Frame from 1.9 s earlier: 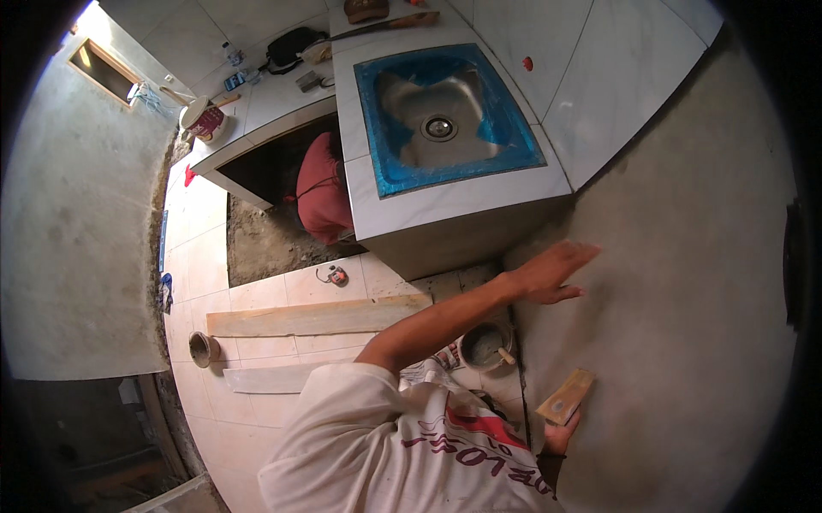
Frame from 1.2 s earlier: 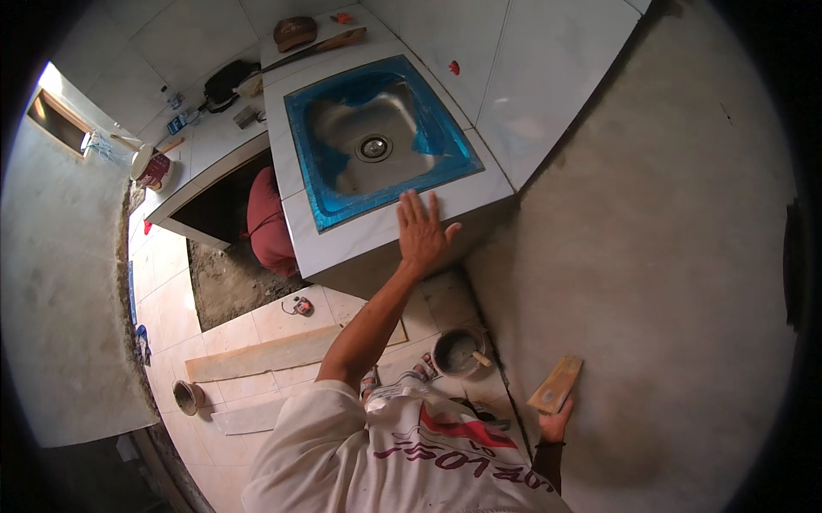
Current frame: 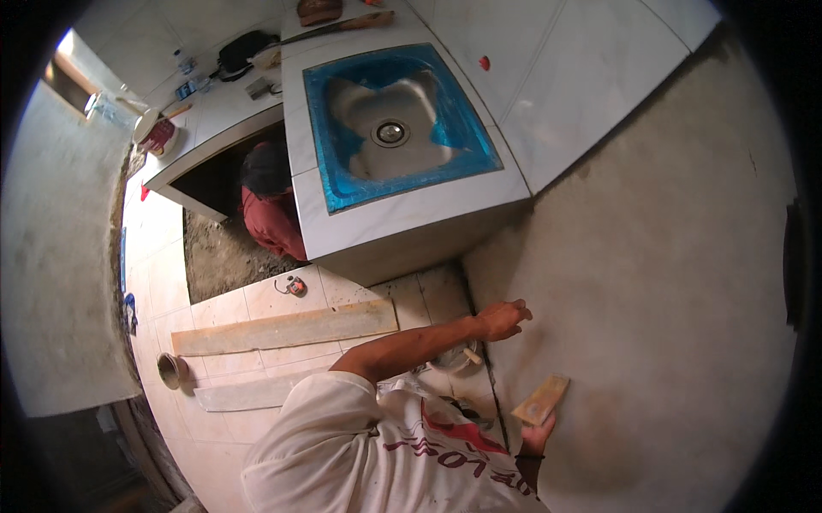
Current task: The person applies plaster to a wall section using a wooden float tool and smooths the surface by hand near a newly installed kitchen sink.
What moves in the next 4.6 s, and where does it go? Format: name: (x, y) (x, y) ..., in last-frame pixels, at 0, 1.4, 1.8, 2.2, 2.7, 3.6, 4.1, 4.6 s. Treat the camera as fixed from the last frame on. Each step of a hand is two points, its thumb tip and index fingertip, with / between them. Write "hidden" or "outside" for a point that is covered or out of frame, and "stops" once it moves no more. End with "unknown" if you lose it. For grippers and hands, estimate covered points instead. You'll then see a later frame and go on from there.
wooden plastering float: (541, 400) (479, 461) (452, 468) (468, 464) (431, 411) (434, 342) (430, 351) (435, 359)
left hand: (520, 331)/(528, 320) (441, 233)/(468, 224) (362, 261)/(387, 255) (443, 233)/(468, 227) (417, 246)/(443, 240) (465, 226)/(488, 218) (441, 245)/(461, 238) (471, 229)/(491, 221)
right hand: (532, 412)/(548, 396) (489, 469)/(487, 457) (461, 479)/(459, 467) (475, 474)/(476, 463) (438, 418)/(437, 408) (440, 342)/(438, 332) (441, 354)/(436, 341) (444, 363)/(439, 350)

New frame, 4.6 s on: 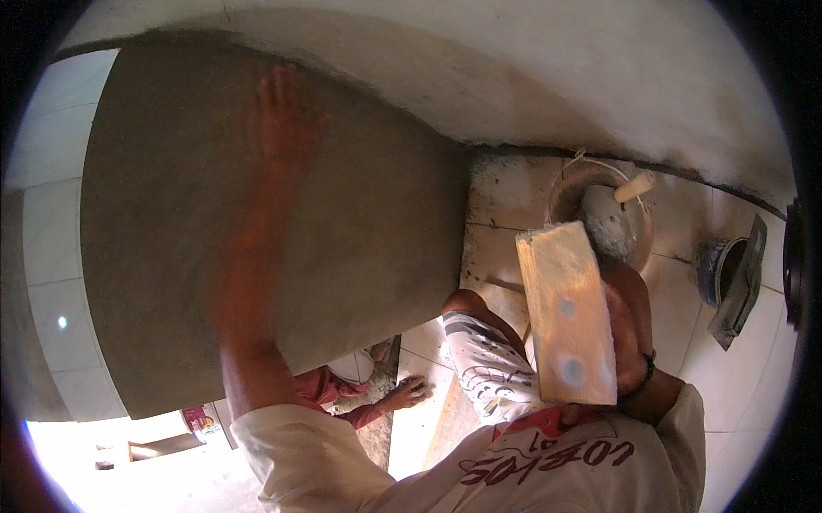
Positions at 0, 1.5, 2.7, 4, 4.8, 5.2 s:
wooden plastering float: (568, 313) (567, 313) (531, 302) (543, 293) (565, 291) (575, 296)
left hand: (321, 114)/(302, 77) (387, 131)/(371, 98) (278, 133)/(243, 100) (273, 137)/(229, 101) (383, 162)/(366, 126) (402, 194)/(399, 163)
right hand: (591, 295)/(553, 282) (581, 294)/(553, 290) (554, 276)/(522, 271) (548, 265)/(521, 272) (548, 262)/(522, 269) (555, 258)/(529, 263)

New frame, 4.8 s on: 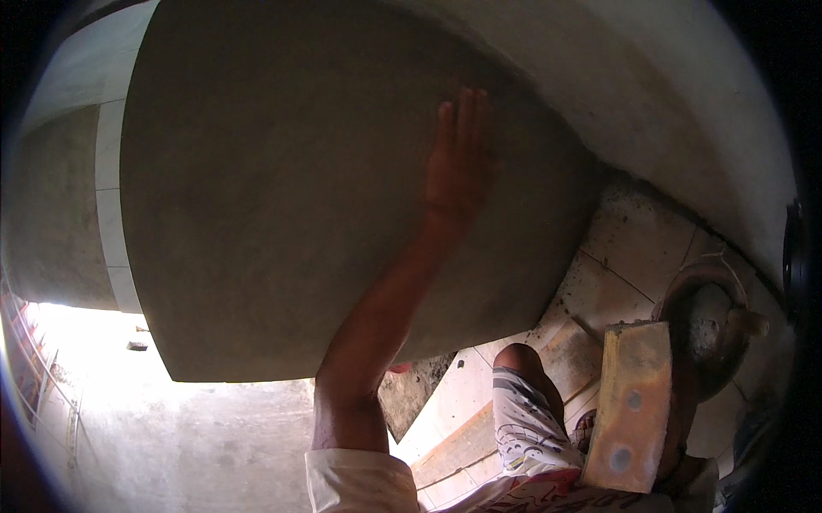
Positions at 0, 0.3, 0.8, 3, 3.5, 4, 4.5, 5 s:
wooden plastering float: (632, 405) (637, 416) (699, 429) (696, 347) (696, 361) (701, 352) (659, 238) (506, 141)
left hand: (498, 160)/(485, 110) (511, 201)/(517, 165) (392, 114)/(371, 71) unknown
right hand: (634, 363)/(605, 357) (643, 363)/(615, 353) (714, 371)/(698, 342) (701, 329)/(708, 325) (696, 340)/(702, 337) (714, 342)/(708, 327) (679, 232)/(653, 206) (511, 136)/(490, 98)

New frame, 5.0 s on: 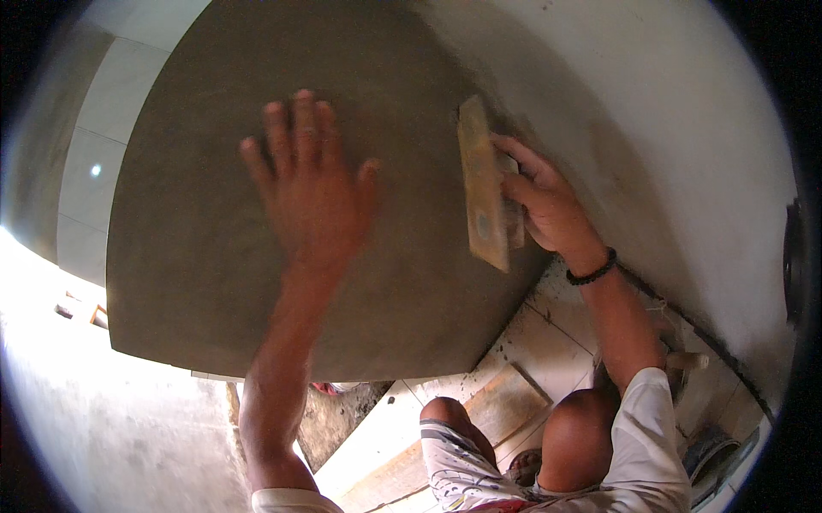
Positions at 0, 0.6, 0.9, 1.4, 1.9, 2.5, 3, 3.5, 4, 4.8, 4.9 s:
wooden plastering float: (485, 183) (436, 199) (407, 176) (411, 193) (437, 207) (375, 120) (436, 104) (486, 235) (502, 206) (417, 145) (453, 167)
left hand: (365, 164)/(325, 108) (322, 162)/(265, 116) (312, 164)/(250, 117) unknown
right hand: (493, 178)/(479, 141) (449, 187)/(434, 142) (429, 170)/(417, 124) (417, 187)/(405, 142) (430, 173)/(418, 136) (380, 123)/(377, 89) (429, 89)/(416, 63) (484, 218)/(463, 188) (502, 184)/(483, 150) (426, 137)/(412, 96) (450, 150)/(436, 112)

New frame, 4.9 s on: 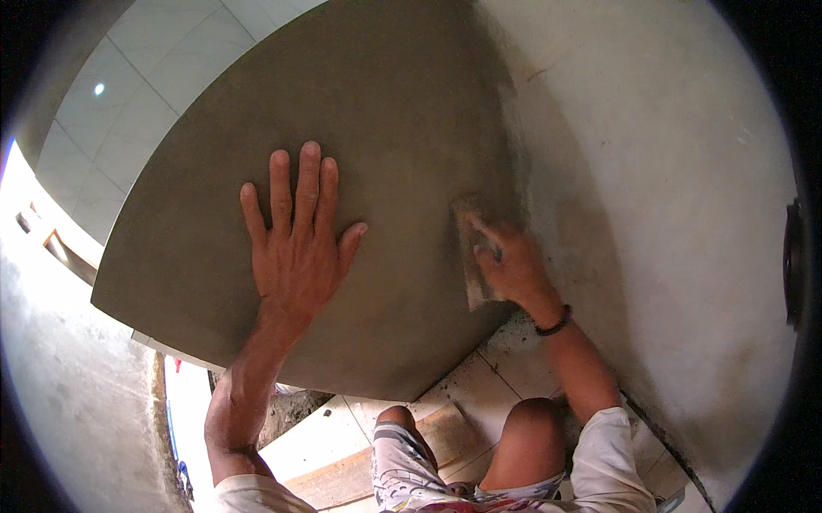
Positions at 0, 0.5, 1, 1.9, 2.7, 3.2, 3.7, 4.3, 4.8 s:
wooden plastering float: (475, 254) (477, 259) (462, 248) (440, 252) (409, 261) (412, 262) (414, 266) (452, 232) (463, 205)
right hand: (478, 241)/(477, 207) (480, 238)/(473, 203) (469, 232)/(463, 195) (446, 231)/(436, 184) (430, 237)/(420, 196) (420, 256)/(412, 212) (420, 259)/(414, 206) (454, 239)/(449, 190) (474, 211)/(470, 166)

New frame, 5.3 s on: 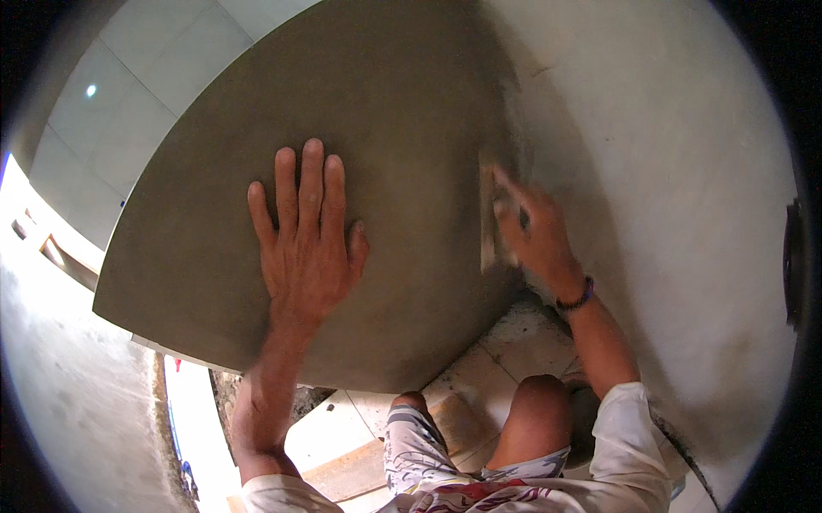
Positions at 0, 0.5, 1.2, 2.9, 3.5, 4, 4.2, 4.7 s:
wooden plastering float: (492, 214) (503, 220) (493, 131) (457, 89) (498, 150) (519, 260) (491, 166) (501, 244)
right hand: (500, 210)/(499, 169) (510, 215)/(506, 180) (503, 136)/(495, 96) (475, 101)/(465, 53) (507, 145)/(502, 102) (522, 251)/(519, 223) (503, 162)/(501, 118) (508, 244)/(502, 213)

